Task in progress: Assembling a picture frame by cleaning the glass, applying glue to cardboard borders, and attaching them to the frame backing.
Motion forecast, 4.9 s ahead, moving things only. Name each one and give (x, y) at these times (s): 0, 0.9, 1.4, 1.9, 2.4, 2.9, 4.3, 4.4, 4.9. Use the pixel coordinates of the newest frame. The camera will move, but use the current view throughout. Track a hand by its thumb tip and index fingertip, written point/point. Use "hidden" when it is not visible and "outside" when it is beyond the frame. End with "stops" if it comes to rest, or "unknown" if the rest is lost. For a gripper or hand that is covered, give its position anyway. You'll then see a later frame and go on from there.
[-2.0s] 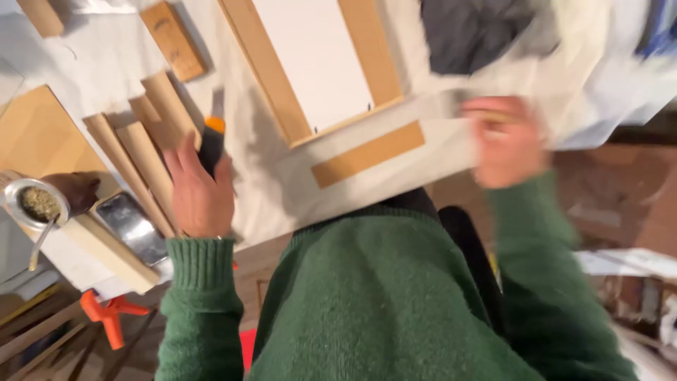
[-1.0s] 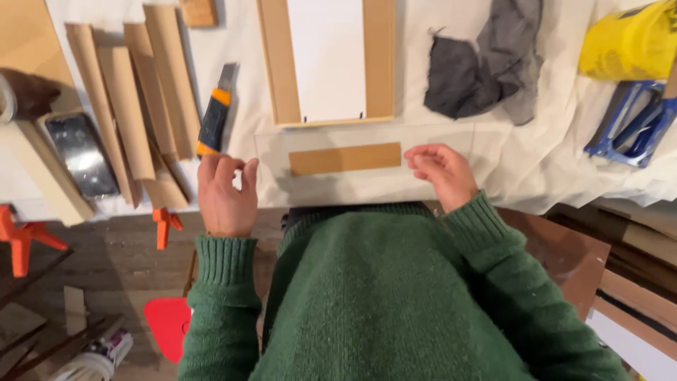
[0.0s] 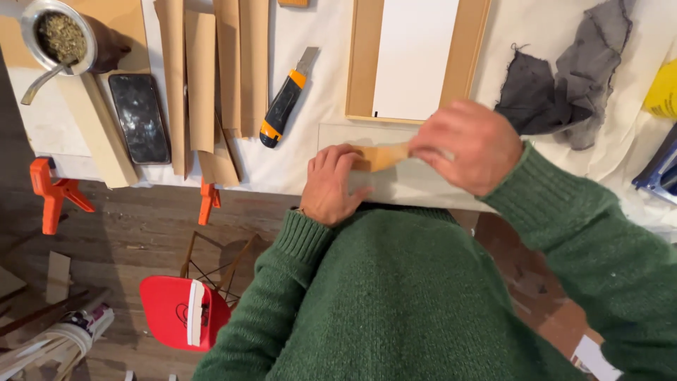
short brown paper tape strip: (381, 157) (410, 116) (409, 116) (409, 115) (407, 113) (409, 113) (419, 112) (423, 106) (429, 96)
left hand: (366, 192)/(357, 160) (344, 116)/(339, 104) (346, 117)/(344, 105) (348, 120)/(348, 103) (349, 120)/(349, 103) (350, 122)/(351, 102) (351, 121)/(357, 100) (350, 119)/(356, 98) (345, 115)/(349, 96)
right hand: (422, 154)/(422, 148) (469, 117)/(473, 115) (469, 118)/(475, 117) (459, 123)/(470, 118) (457, 122)/(469, 117) (455, 123)/(468, 119) (380, 179)/(411, 130) (455, 182)/(497, 143) (377, 169)/(401, 108)

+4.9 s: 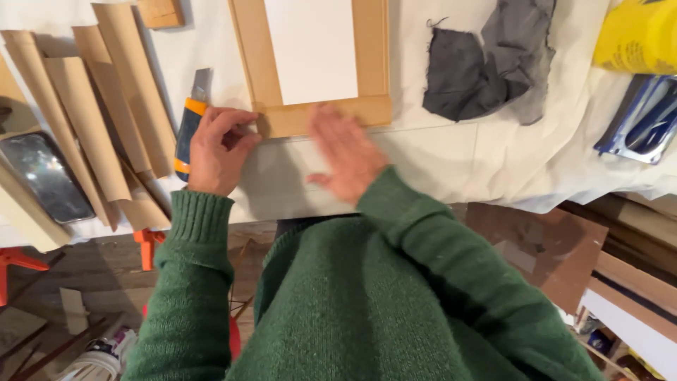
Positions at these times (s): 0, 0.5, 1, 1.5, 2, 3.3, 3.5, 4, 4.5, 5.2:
short brown paper tape strip: (320, 116) (287, 118) stops
grey cloth rag: (490, 66) (489, 42) (379, 160) (322, 285) (314, 237) (249, 145) (245, 129) (242, 143) (245, 117) (276, 117)
left hand: (256, 137)/(253, 116) (239, 129)/(239, 116) (357, 189)/(358, 147) (315, 261)/(322, 246) (216, 98)/(211, 113) (231, 54)/(224, 76) (229, 55)/(225, 77) (224, 51)/(219, 74) (222, 53)/(218, 75) (227, 54)/(223, 76)
right hand: (309, 184)/(314, 119) (466, 86)/(477, 54) (420, 143)/(407, 126) (325, 309)/(335, 298) (301, 241)/(304, 218) (246, 155)/(257, 134) (233, 134)/(251, 127) (224, 140)/(238, 133) (243, 122)/(252, 105) (273, 138)/(278, 110)

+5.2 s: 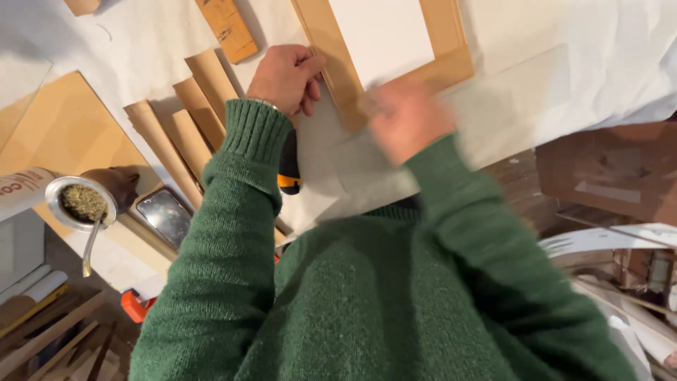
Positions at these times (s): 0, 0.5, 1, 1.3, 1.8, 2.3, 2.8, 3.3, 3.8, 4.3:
wooden picture frame with brown taped border: (383, 40) (383, 40) (383, 40) (383, 40) (383, 40) (383, 40) (383, 40) (383, 40) (370, 35) (398, 29)
grey cloth rag: (372, 103) (468, 90) (458, 74) (456, 82) (457, 58) (471, 102) (360, 138) (596, 16) outside outside
left hand: (319, 57)/(318, 80) (313, 56)/(318, 76) (299, 93)/(310, 97) (358, 172)/(357, 173) (407, 169)/(406, 134) (355, 159)/(347, 140) (312, 66)/(313, 74) (272, 120)/(276, 120) (325, 85)/(301, 82) (337, 108)/(334, 93)
right hand: (375, 123)/(374, 95) (460, 75)/(473, 55) (452, 48)/(463, 35) (451, 65)/(459, 46) (463, 73)/(461, 55) (475, 120)/(474, 96) (369, 167)/(365, 156) (515, 62)/(526, 54) (425, 25)/outside outside

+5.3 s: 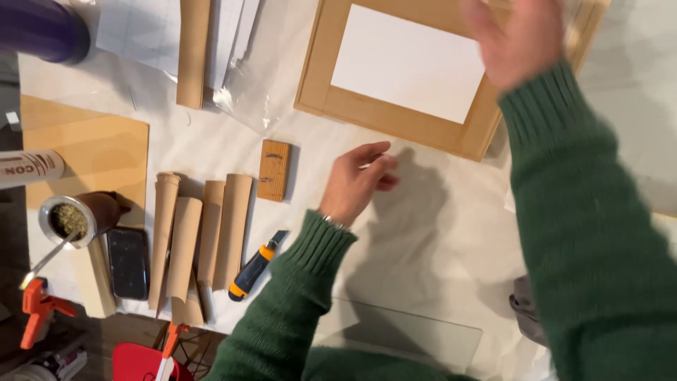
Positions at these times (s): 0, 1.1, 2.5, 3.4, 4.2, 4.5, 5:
wooden picture frame with brown taped border: hidden (420, 42) (414, 86) stops
wooden picture frame with white backing and black tabs: hidden hidden outside (613, 182) (421, 227) stops
left hand: (379, 157)/(380, 142) (299, 102)/(298, 87) outside (527, 249)/(513, 206) (281, 271)/(289, 272) (193, 238)/(185, 236) (167, 260)/(165, 258)

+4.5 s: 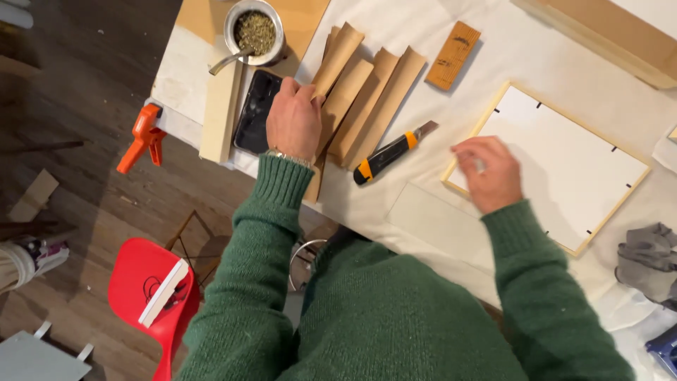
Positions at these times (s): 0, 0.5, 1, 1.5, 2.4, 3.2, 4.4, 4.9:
long curled brown paper tape strip: (332, 66) (332, 66) (332, 66) (288, 112) (515, 276) (478, 245) (497, 253) (497, 253)
left hand: (322, 104)/(312, 100) (297, 114)/(294, 112) (220, 217)/(215, 213) (211, 230)/(198, 220) (437, 262)/(459, 226) (432, 220)/(425, 197) outside unknown
right hand: (461, 155)/(456, 152) (438, 296)/(413, 259) (293, 180)/(282, 168) (270, 181)/(267, 179) (562, 307)/(566, 307) (524, 277)/(533, 298) (642, 275)/(644, 275) (629, 307)/(633, 308)

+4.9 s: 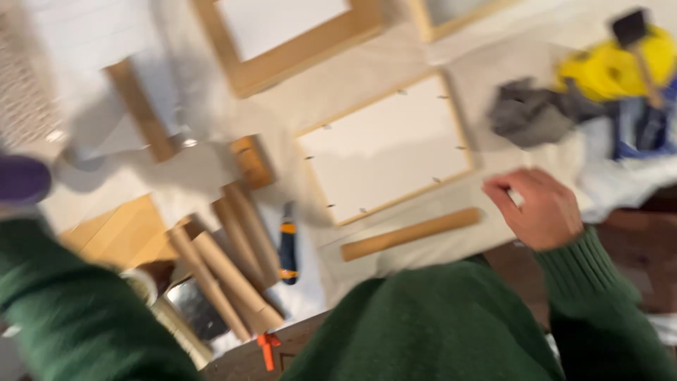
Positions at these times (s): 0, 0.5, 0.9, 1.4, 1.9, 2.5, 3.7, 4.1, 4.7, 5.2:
long curled brown paper tape strip: (411, 234) (411, 234) (411, 234) (411, 234) (411, 234) (411, 234) (411, 234) (411, 234) (411, 234) (380, 241)
purple thermos bottle: (102, 161) (329, 19) (568, 9) (536, 31) (538, 29) (589, 31) (85, 232) (55, 235) hidden hidden
black foam brush with wooden handle: (638, 51) (598, 38) outside outside outside outside hidden hidden hidden (464, 223)
right hand: (495, 184)/(499, 180) (614, 58)/(633, 52) outside outside outside outside unknown

